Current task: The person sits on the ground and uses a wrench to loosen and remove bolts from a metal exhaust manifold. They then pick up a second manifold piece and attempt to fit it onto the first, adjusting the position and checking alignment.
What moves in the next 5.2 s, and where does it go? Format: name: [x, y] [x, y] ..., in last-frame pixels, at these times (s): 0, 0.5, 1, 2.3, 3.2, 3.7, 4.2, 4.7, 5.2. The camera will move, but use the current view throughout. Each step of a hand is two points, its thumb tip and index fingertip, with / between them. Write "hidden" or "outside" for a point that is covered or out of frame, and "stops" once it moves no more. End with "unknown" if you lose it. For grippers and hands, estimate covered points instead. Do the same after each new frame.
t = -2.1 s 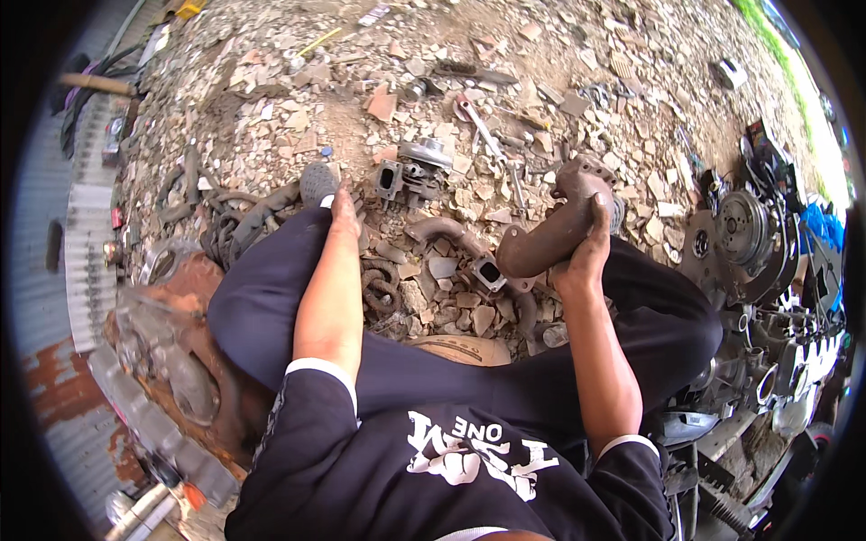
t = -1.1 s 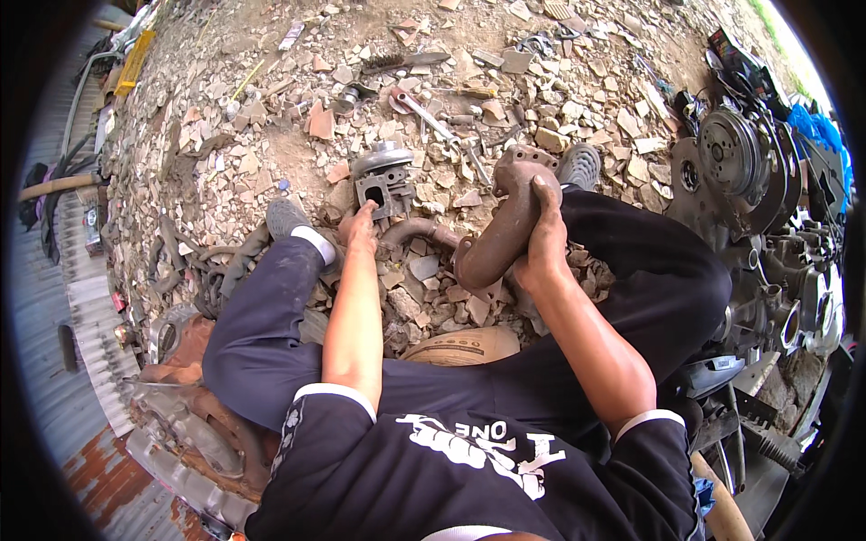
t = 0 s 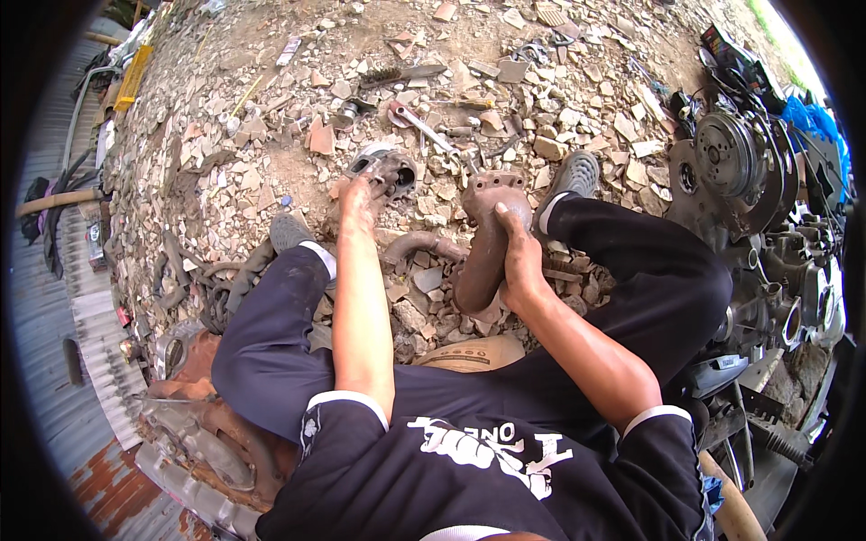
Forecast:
rusty curved exhaust pipe: [487, 246] [489, 249] [491, 252] [476, 239] [453, 169] [439, 153] [442, 156] [440, 159] [461, 164]
metal turbocharger: [383, 173] [384, 164] [386, 161] [391, 159] [397, 155] [389, 158] [393, 159] [396, 158] [400, 153]
left hand: [370, 162]/[378, 161] [374, 153]/[348, 172] [377, 141]/[341, 144] [375, 153]/[366, 149] [371, 138]/[373, 146] [368, 133]/[363, 145] [369, 134]/[365, 145] [373, 132]/[370, 136] [373, 129]/[370, 139]
right hand: [504, 206]/[489, 216] [496, 212]/[484, 225] [499, 212]/[489, 224] [476, 216]/[477, 236] [444, 134]/[448, 135] [413, 119]/[419, 126] [416, 110]/[415, 126] [416, 113]/[415, 136] [454, 109]/[433, 134]

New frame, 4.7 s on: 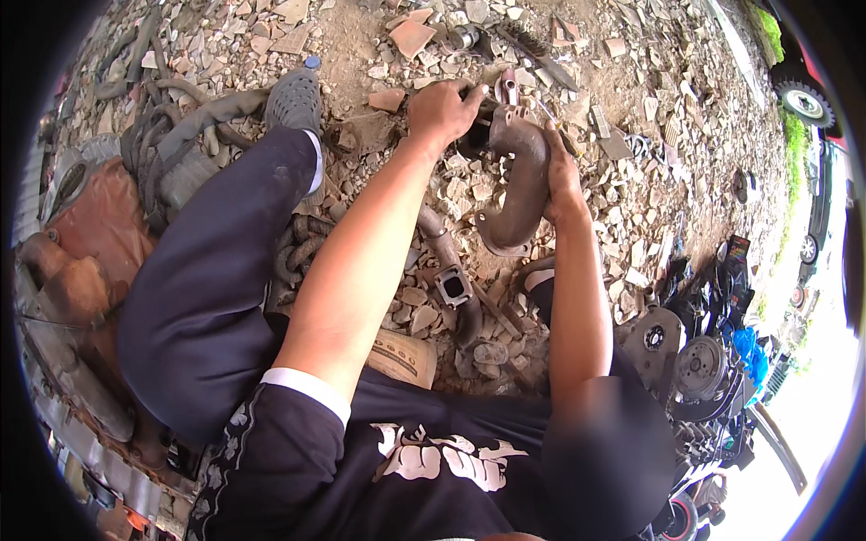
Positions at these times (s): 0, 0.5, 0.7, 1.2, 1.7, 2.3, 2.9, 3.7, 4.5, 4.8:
rusty curved exhaust pipe: [524, 179] [540, 203] [540, 205] [527, 167] [560, 127] [551, 109] [560, 177] [507, 197] [508, 191] [505, 209]
metal turbocharger: [475, 128] [482, 128] [482, 127] [484, 126] [483, 124] [477, 132] [466, 128] [451, 118] [465, 125] [469, 124]
left hand: [486, 89]/[469, 84] [490, 88]/[466, 86] [491, 86]/[465, 84] [489, 88]/[470, 86] [488, 86]/[468, 83] [486, 89]/[473, 92] [479, 93]/[453, 88] [466, 84]/[444, 79] [481, 90]/[461, 86] [484, 91]/[460, 84]
right hand: [549, 124]/[520, 134] [583, 159]/[541, 154] [562, 181]/[543, 170] [548, 209]/[541, 138] [568, 141]/[517, 130] [553, 122]/[522, 126] [541, 201]/[587, 177] [493, 204]/[531, 208] [491, 216]/[502, 191] [538, 219]/[524, 202]

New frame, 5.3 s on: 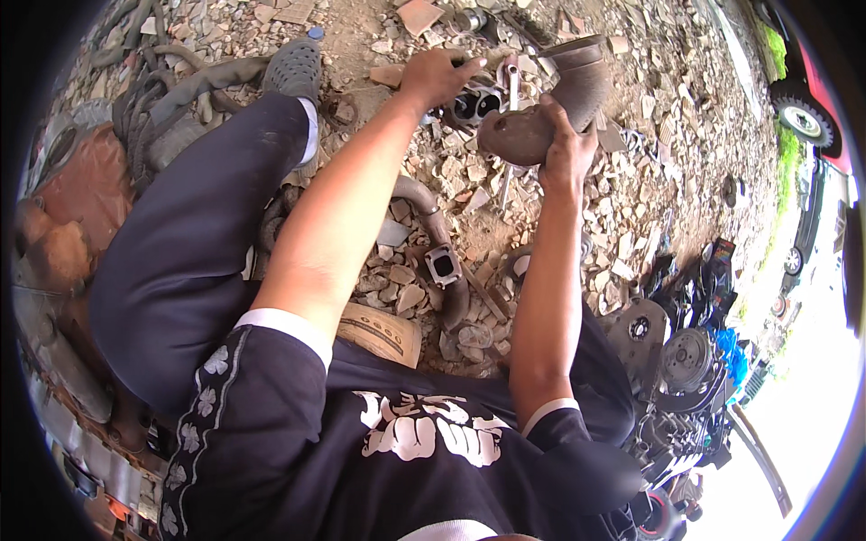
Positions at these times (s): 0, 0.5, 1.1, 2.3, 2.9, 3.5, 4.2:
rusty curved exhaust pipe: [558, 115] [543, 113] [545, 91] [533, 101] [530, 95] [520, 83] [519, 79]
left hand: [485, 65]/[466, 61] [475, 63]/[467, 64] [477, 64]/[469, 62] [473, 63]/[467, 62] [473, 59]/[465, 58] [465, 56]/[462, 65] [464, 67]/[448, 62]
right hand: [546, 100]/[565, 94] [535, 97]/[557, 92] [544, 69]/[542, 68] [535, 73]/[553, 70] [536, 62]/[550, 62] [762, 308]/[736, 313] [548, 82]/[574, 72]

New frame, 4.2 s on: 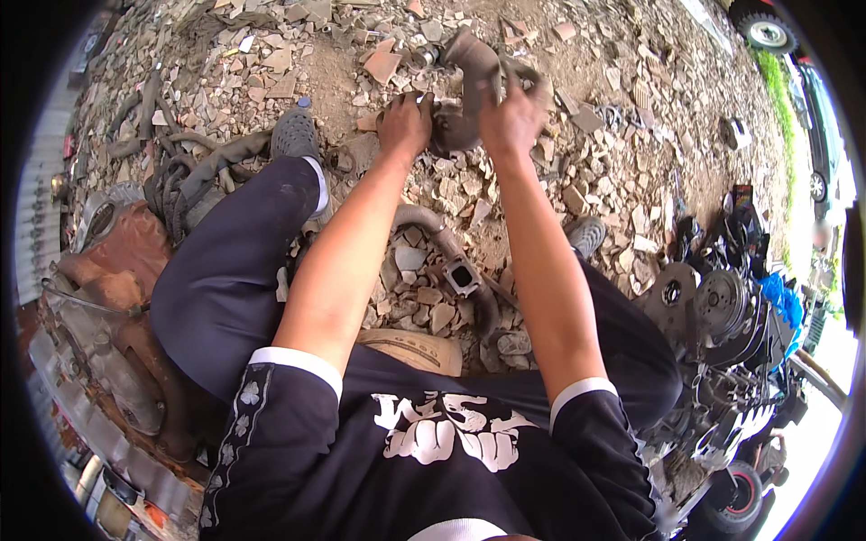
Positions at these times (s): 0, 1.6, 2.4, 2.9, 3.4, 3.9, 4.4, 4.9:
small bolt: hidden hidden [493, 215] [617, 137] [537, 100] [576, 99] [458, 144] [454, 149]
left hand: [426, 97]/[415, 98] [473, 211]/[450, 155] [452, 108]/[452, 96] [481, 126]/[471, 93] [439, 99]/[430, 71] [498, 71]/[485, 45] [453, 111]/[442, 75] [471, 121]/[461, 61]
right hand: [492, 85]/[512, 68] [513, 229]/[522, 224] [493, 220]/[500, 215] [622, 151]/[617, 134] [540, 117]/[534, 115] [588, 104]/[583, 100] [460, 154]/[459, 152] [456, 155]/[460, 150]

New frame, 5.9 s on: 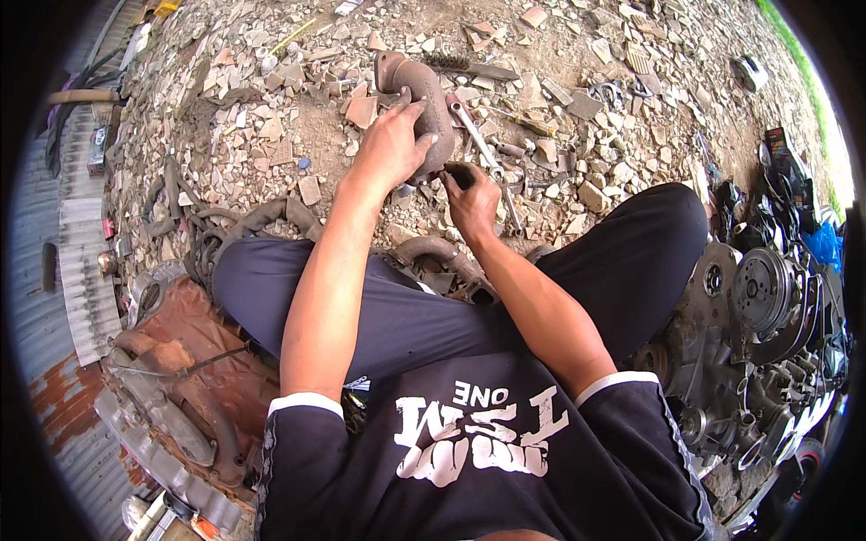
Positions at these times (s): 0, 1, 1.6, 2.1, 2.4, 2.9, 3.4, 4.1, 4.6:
left hand: [432, 135]/[421, 97] [437, 139]/[402, 144] [437, 139]/[402, 142] [439, 138]/[402, 141] [440, 139]/[404, 140] [439, 137]/[404, 138] [440, 138]/[406, 138] stops

